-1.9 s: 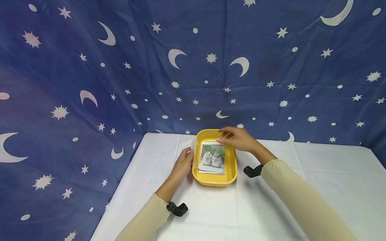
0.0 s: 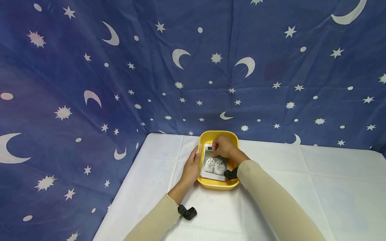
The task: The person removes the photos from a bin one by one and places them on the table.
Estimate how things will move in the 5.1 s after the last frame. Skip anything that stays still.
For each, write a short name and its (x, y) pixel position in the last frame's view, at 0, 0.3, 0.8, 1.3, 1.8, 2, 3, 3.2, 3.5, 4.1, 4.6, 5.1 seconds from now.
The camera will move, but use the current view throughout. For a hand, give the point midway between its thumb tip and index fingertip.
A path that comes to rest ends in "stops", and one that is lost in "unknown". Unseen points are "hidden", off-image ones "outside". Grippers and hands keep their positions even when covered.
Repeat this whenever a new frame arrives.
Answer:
photo of two white hamsters: (215, 165) (215, 169) (218, 170) (216, 170) (234, 159) (246, 153) (259, 155) stops
right hand: (212, 154) (210, 155) (213, 157) (217, 159) (240, 147) (253, 142) (264, 143) (266, 143) (265, 140) (226, 133) (210, 148) (213, 157)

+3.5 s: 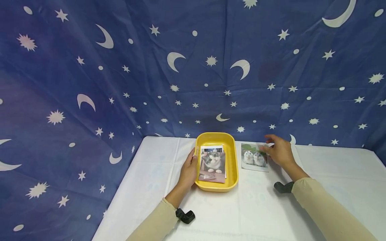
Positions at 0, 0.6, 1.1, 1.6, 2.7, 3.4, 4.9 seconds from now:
photo of gray and white cat on pinkish desk: (212, 167) (212, 167) (212, 167) (212, 170) (211, 168) (278, 147) (284, 161)
right hand: (261, 141) (222, 134) (207, 150) (210, 159) (215, 156) (285, 136) (282, 143)

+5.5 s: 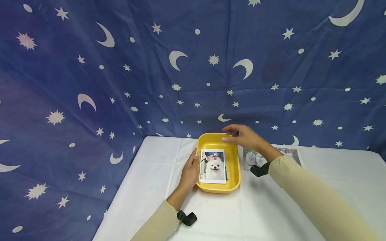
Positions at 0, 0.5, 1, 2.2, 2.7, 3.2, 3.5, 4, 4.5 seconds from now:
photo of fluffy white dog: (213, 166) (213, 166) (215, 172) (216, 170) (215, 170) (238, 158) (265, 170) (265, 197) (264, 197)
right hand: (221, 136) (207, 149) (209, 156) (212, 152) (213, 157) (247, 146) (272, 159) (268, 180) (269, 181)

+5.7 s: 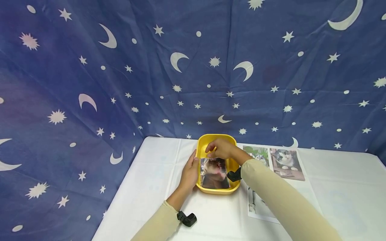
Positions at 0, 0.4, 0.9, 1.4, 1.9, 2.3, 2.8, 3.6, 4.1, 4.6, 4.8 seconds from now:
dark photo of brown monkey: (215, 173) (215, 175) (217, 175) (217, 173) (218, 171) (264, 160) (299, 194) (298, 202) (300, 199) stops
right hand: (207, 155) (207, 161) (208, 162) (214, 161) (220, 158) (270, 149) (302, 180) (300, 182) (238, 149) (208, 158) (211, 163)

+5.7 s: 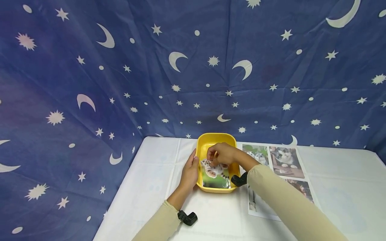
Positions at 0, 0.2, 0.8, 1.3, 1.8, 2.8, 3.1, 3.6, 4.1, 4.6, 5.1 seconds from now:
photo of tiger cub on green background: (216, 173) (216, 173) (218, 170) (303, 148) (321, 164) stops
right hand: (210, 163) (211, 165) (220, 156) (305, 134) (327, 151) unknown

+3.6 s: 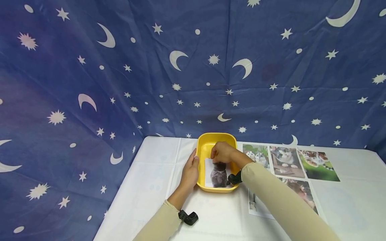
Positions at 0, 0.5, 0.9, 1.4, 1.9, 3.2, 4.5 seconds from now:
photo of gray cat on white background: (218, 173) (216, 173) (215, 173) (215, 172) (267, 154) hidden (334, 201)
right hand: (212, 160) (213, 161) (209, 162) (211, 161) (271, 145) unknown

